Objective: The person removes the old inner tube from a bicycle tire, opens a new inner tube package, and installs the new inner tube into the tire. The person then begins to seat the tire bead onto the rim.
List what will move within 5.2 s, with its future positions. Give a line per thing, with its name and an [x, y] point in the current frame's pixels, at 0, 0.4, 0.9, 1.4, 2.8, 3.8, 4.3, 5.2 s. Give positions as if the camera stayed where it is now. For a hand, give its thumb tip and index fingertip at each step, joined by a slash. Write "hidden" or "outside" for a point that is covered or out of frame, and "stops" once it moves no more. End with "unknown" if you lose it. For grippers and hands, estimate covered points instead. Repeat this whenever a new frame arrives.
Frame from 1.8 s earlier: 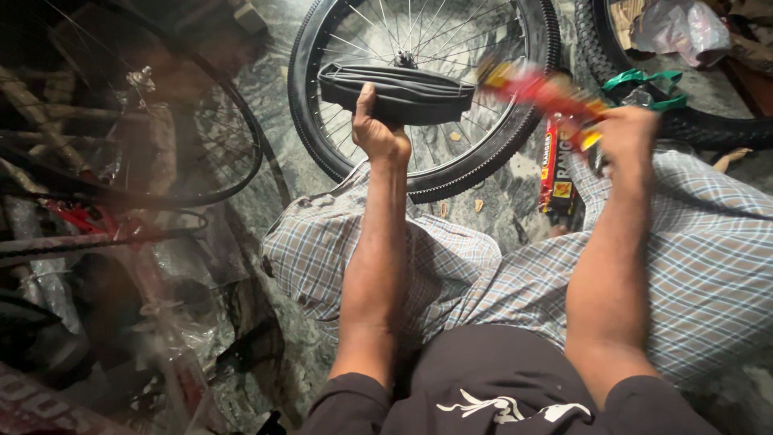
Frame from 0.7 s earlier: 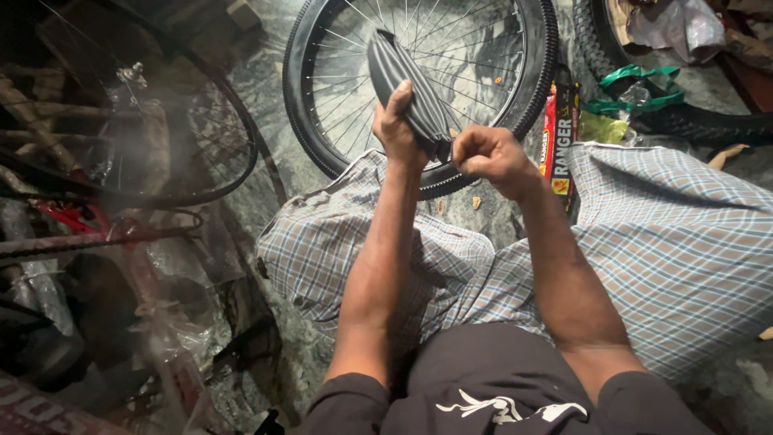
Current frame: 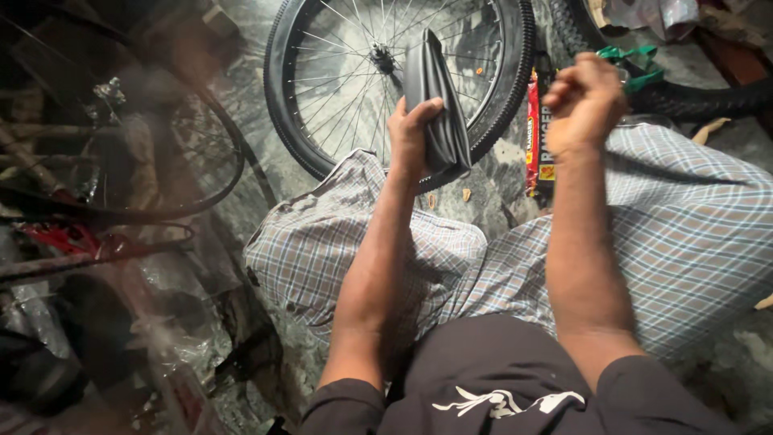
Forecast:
black rubber inner tube: [435, 106] [479, 129] [462, 143] [458, 154] [441, 131] [402, 125] [407, 114] [417, 132]
left hand: [434, 101]/[432, 95] [492, 139]/[476, 95] [481, 159]/[467, 104] [476, 161]/[467, 118] [405, 97]/[410, 117] [394, 103]/[410, 110] [423, 117]/[418, 105] [352, 94]/[366, 86]
right hand: [589, 64]/[588, 61] [503, 87]/[518, 55] [503, 96]/[504, 90] [503, 104]/[505, 103] [464, 153]/[453, 133] [463, 172]/[439, 161] [457, 166]/[447, 151] [462, 109]/[454, 106]

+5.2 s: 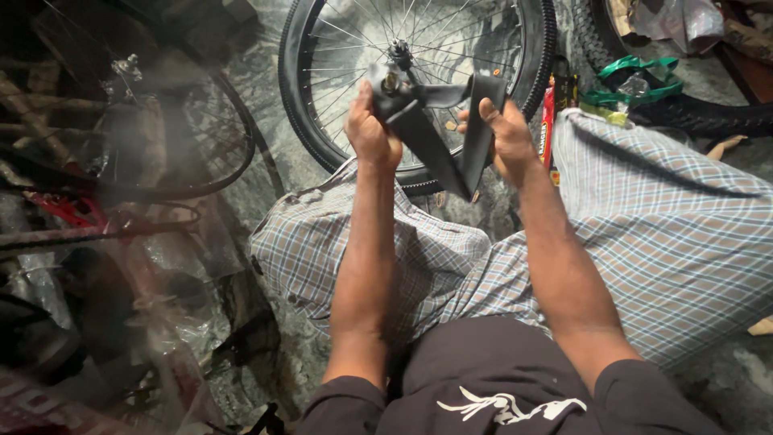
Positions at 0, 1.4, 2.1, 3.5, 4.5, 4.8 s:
black rubber inner tube: [432, 127] [446, 122] [436, 106] [426, 95] [424, 124] [421, 122]
left hand: [370, 84]/[385, 77] [458, 103]/[477, 112] [458, 100]/[477, 99] [456, 91]/[458, 76] [345, 83]/[398, 64] [346, 87]/[405, 61]
right hand: [479, 106]/[472, 104] [478, 105]/[479, 102] [471, 129]/[472, 131] [468, 106]/[471, 110] [433, 164]/[423, 162] [443, 162]/[436, 161]

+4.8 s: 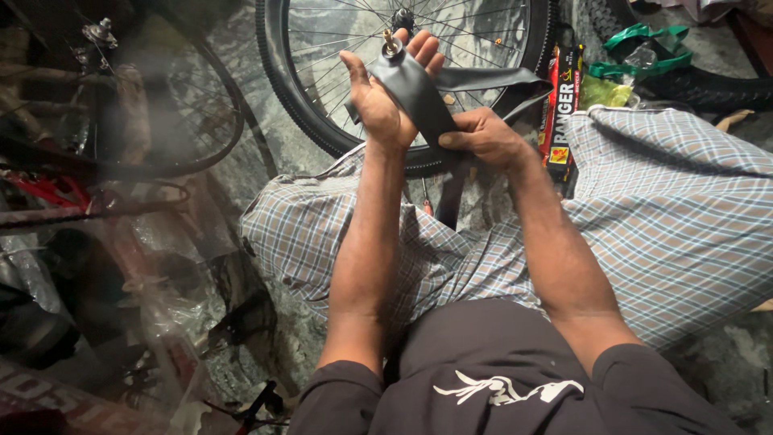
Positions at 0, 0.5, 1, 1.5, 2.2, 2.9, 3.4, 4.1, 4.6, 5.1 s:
black rubber inner tube: [420, 97] [421, 97] [439, 67] [435, 65] [438, 67] [436, 67] [436, 69] [435, 68] [435, 68] [433, 78]
left hand: [339, 57]/[404, 29] [358, 56]/[390, 41] [471, 76]/[452, 92] [470, 77]/[447, 90] [475, 84]/[450, 98] [478, 86]/[451, 99] [476, 85]/[450, 100] [476, 89]/[458, 93] [480, 96]/[454, 92] [434, 64]/[449, 48]
right hand: [443, 141]/[435, 140] [445, 128]/[438, 123] [477, 75]/[468, 96] [478, 83]/[477, 76] [483, 81]/[474, 83] [484, 81]/[475, 84] [485, 83]/[478, 83] [485, 81]/[474, 85] [485, 82]/[473, 85] [479, 95]/[474, 103]

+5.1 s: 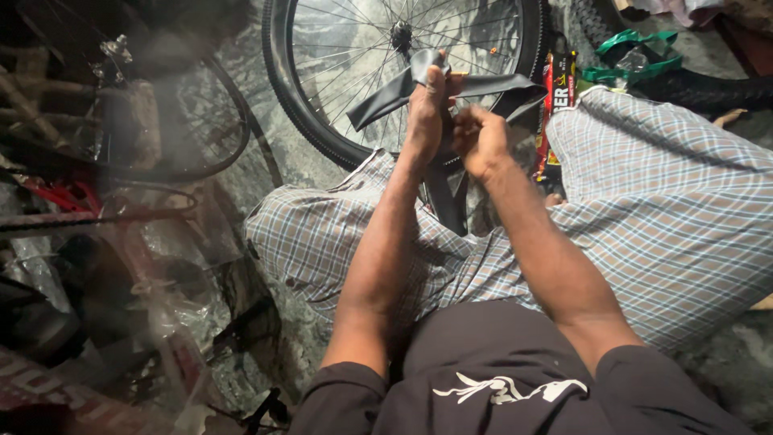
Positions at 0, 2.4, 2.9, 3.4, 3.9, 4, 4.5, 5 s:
black rubber inner tube: [430, 85] [422, 131] [420, 135] [404, 130] [404, 133] [403, 139] [406, 148] [399, 145]
spoked bicycle wheel with black tire: [403, 36] hidden [416, 66] [421, 72] [420, 78] [419, 82] [423, 89] [417, 84]
right hand: [477, 101]/[472, 108] [370, 130]/[370, 118] [403, 136]/[398, 128] [396, 131]/[389, 128] [406, 135]/[400, 132] [411, 137]/[403, 136] [415, 143]/[405, 137] [406, 149]/[396, 138]

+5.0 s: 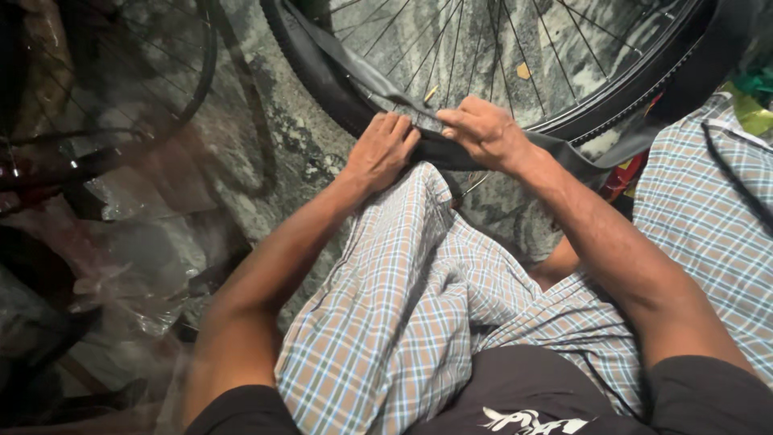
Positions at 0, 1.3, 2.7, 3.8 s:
black rubber inner tube: [441, 121] [441, 137] [443, 140] [452, 147]
spoked bicycle wheel with black tire: [493, 24] [482, 37] [480, 47] [480, 52]
left hand: [410, 146]/[412, 131] [411, 143]/[406, 142] [411, 146]/[406, 145] [421, 148]/[413, 149]
right hand: [450, 133]/[440, 116] [445, 125]/[442, 119] [426, 144]/[433, 131] [428, 167]/[427, 153]

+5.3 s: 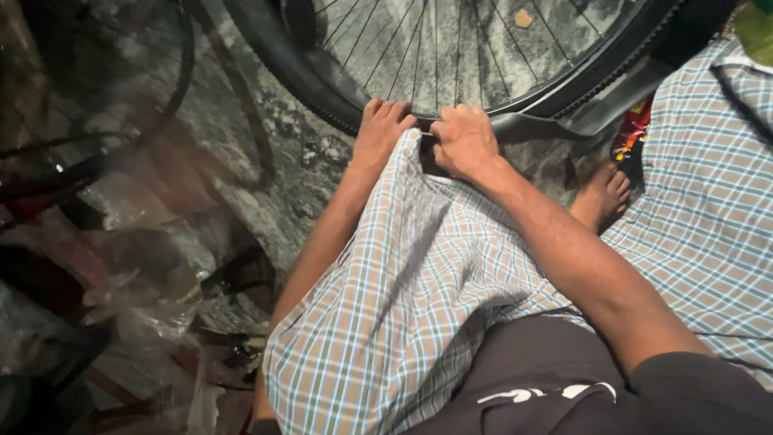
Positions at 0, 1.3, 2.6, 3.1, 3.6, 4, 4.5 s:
black rubber inner tube: [449, 126] [452, 121] [458, 131] [459, 130] [462, 127] [475, 126] [546, 123]
spoked bicycle wheel with black tire: [459, 22] [450, 22] [442, 24] [441, 26] [438, 26] [426, 27] [421, 18]
left hand: [413, 128]/[411, 121] [411, 132]/[406, 127] [409, 135]/[407, 134] [410, 132]/[407, 131] [411, 129]/[412, 118] [413, 130]/[412, 129] [422, 141]/[410, 126]
right hand: [433, 147]/[438, 138] [438, 153]/[439, 142] [444, 155]/[448, 140] [445, 156]/[456, 139] [435, 118]/[428, 109] [425, 122]/[422, 115] [458, 93]/[446, 78]

